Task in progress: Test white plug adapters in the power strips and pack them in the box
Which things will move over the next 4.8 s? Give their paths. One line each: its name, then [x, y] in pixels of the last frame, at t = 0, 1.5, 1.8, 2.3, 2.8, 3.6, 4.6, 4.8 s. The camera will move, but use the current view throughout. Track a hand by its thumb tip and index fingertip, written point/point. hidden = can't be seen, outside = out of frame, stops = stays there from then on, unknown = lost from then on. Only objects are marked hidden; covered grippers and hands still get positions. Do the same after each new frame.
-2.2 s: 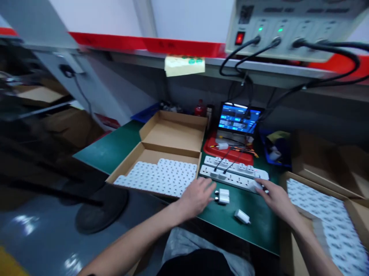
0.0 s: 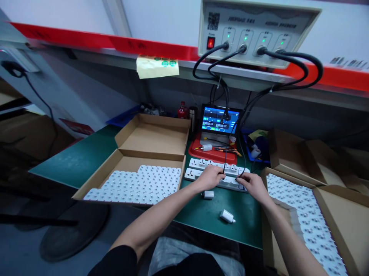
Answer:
black test cable: [224, 170] [231, 174] [231, 174] [231, 174] [231, 174] [231, 174] [229, 173] [228, 168]
pair of white plug adapters: hidden [205, 176] [204, 169] [153, 156] [135, 165] hidden hidden hidden
white plug adapter: [227, 216] [227, 216] [227, 216] [227, 216] [219, 198] [208, 175] hidden hidden
left hand: [224, 175]/[224, 179] [200, 177]/[202, 171] [201, 167]/[203, 163] [158, 159]/[155, 154] [141, 158]/[138, 166] [205, 199]/[206, 196] [229, 180]/[227, 178] [227, 175]/[227, 177]
right hand: [237, 178]/[237, 181] [212, 177]/[208, 172] [208, 174]/[210, 166] [214, 193]/[212, 184] unknown

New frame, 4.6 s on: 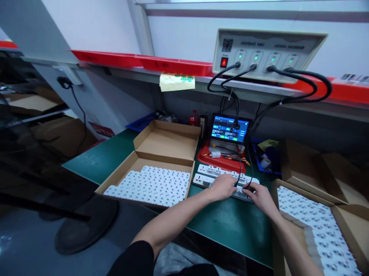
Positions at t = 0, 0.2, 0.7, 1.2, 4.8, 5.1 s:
black test cable: [237, 182] [236, 177] [207, 169] [208, 170] [207, 177] [207, 177]
black test cable: [247, 186] [248, 183] [219, 177] [220, 177] [217, 180] [217, 180]
left hand: [237, 189]/[235, 187] [235, 183]/[235, 185] [207, 174]/[207, 177] [207, 175]/[207, 177] unknown
right hand: [243, 187]/[244, 189] [244, 185]/[245, 186] [218, 179]/[216, 181] [217, 180]/[217, 181] outside outside

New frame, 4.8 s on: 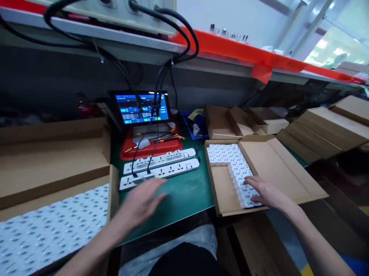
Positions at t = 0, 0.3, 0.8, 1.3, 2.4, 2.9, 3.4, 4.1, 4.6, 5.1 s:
stack of white plug adapters: hidden hidden [243, 196] [186, 191] [153, 194] [143, 194] [128, 195] [154, 207] [152, 203] [147, 200]
stack of white plug adapters: hidden hidden [251, 195] [236, 174] [183, 189] [190, 182] [199, 175] [177, 198] [177, 195] [180, 188]
right hand: [253, 197]/[244, 186] [256, 203]/[243, 186] [248, 195]/[242, 187] [240, 181]/[232, 165] [179, 202]/[181, 178] unknown

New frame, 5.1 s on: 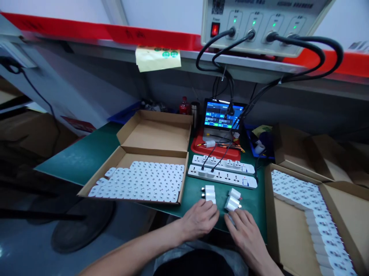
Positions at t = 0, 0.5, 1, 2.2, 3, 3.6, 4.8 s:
black test cable: [203, 166] [203, 166] [203, 166] [231, 167] [235, 169] [232, 170] [232, 170]
black test cable: [213, 169] [213, 169] [213, 169] [244, 174] stops
white plug adapter: [202, 174] [202, 174] [202, 174] hidden hidden [204, 171] [124, 159]
white plug adapter: [210, 204] [231, 176] stops
white plug adapter: [231, 210] [243, 178] [239, 177] [240, 180] stops
left hand: [214, 219]/[216, 215] [227, 180]/[230, 177] [227, 180]/[230, 177] [232, 173]/[231, 176] [233, 175]/[230, 177] [201, 173]/[205, 168] [128, 154]/[126, 159]
right hand: [232, 223]/[224, 216] [245, 181]/[240, 174] [241, 181]/[236, 174] [242, 175]/[243, 179] [245, 174]/[246, 178] [213, 174]/[210, 170] unknown

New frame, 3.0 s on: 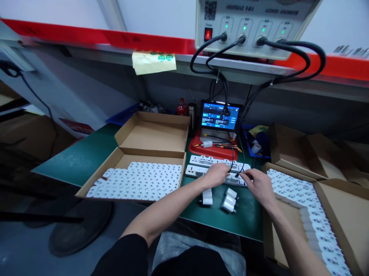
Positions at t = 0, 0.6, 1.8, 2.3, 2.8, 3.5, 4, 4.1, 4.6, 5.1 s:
black test cable: [231, 168] [227, 169] [227, 169] [227, 169] [227, 169] [227, 169] [231, 168] [230, 165] [198, 160] [199, 162]
black test cable: [239, 174] [238, 174] [238, 174] [238, 174] [238, 174] [239, 173] [240, 171] [241, 169] [211, 166] [210, 167]
white plug adapter: hidden [201, 171] [120, 159] hidden hidden hidden hidden hidden hidden hidden
white plug adapter: hidden hidden hidden [205, 201] [206, 205] [198, 170] stops
white plug adapter: hidden hidden hidden [232, 192] [209, 172] [207, 174] stops
left hand: [229, 174]/[227, 176] [198, 172]/[202, 167] [126, 155]/[124, 159] [200, 195]/[204, 179] [206, 208]/[206, 204] [197, 172]/[198, 172] [232, 174]/[229, 175] [230, 171]/[228, 173] [200, 164]/[199, 167] [200, 167]/[199, 169]
right hand: [240, 173]/[242, 176] [210, 173]/[206, 169] unknown

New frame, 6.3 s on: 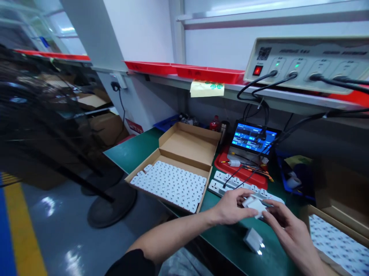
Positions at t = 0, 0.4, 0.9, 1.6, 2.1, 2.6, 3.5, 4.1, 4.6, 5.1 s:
black test cable: [225, 184] [225, 184] [225, 184] [225, 184] [225, 184] [225, 184] [228, 182] [266, 198] [263, 196] [263, 196]
black test cable: [238, 186] [238, 186] [238, 186] [238, 186] [238, 186] [238, 186] [249, 191] [273, 208] [272, 205] [270, 206]
white plug adapter: [251, 203] [204, 171] [204, 171] [201, 174] stops
white plug adapter: [259, 209] [207, 173] stops
white plug adapter: [231, 197] [231, 197] [231, 197] [231, 197] [231, 197] [231, 197] [231, 197] hidden hidden [234, 190]
white plug adapter: hidden hidden [225, 219] [240, 227] [258, 207] [257, 208] [262, 211] [262, 211] [262, 211] hidden
white plug adapter: hidden [251, 234] [269, 216] [264, 211] [263, 209] [263, 211] [263, 212] [263, 214] [263, 214] hidden
left hand: [257, 212]/[254, 193] [207, 167]/[205, 170] [210, 171]/[206, 172] [237, 227]/[239, 225] [249, 205]/[253, 206] [249, 206]/[252, 206] [224, 187]/[226, 189] [256, 202]/[254, 205] [249, 203]/[249, 195] [222, 193]/[226, 187]
right hand: [265, 213]/[263, 202] [252, 239]/[245, 230] [270, 219]/[266, 210] [268, 216]/[263, 210] [268, 218]/[263, 210] [268, 217]/[263, 209] [245, 193]/[244, 193] [268, 209]/[265, 211] [264, 205]/[267, 211] [239, 190]/[237, 187]

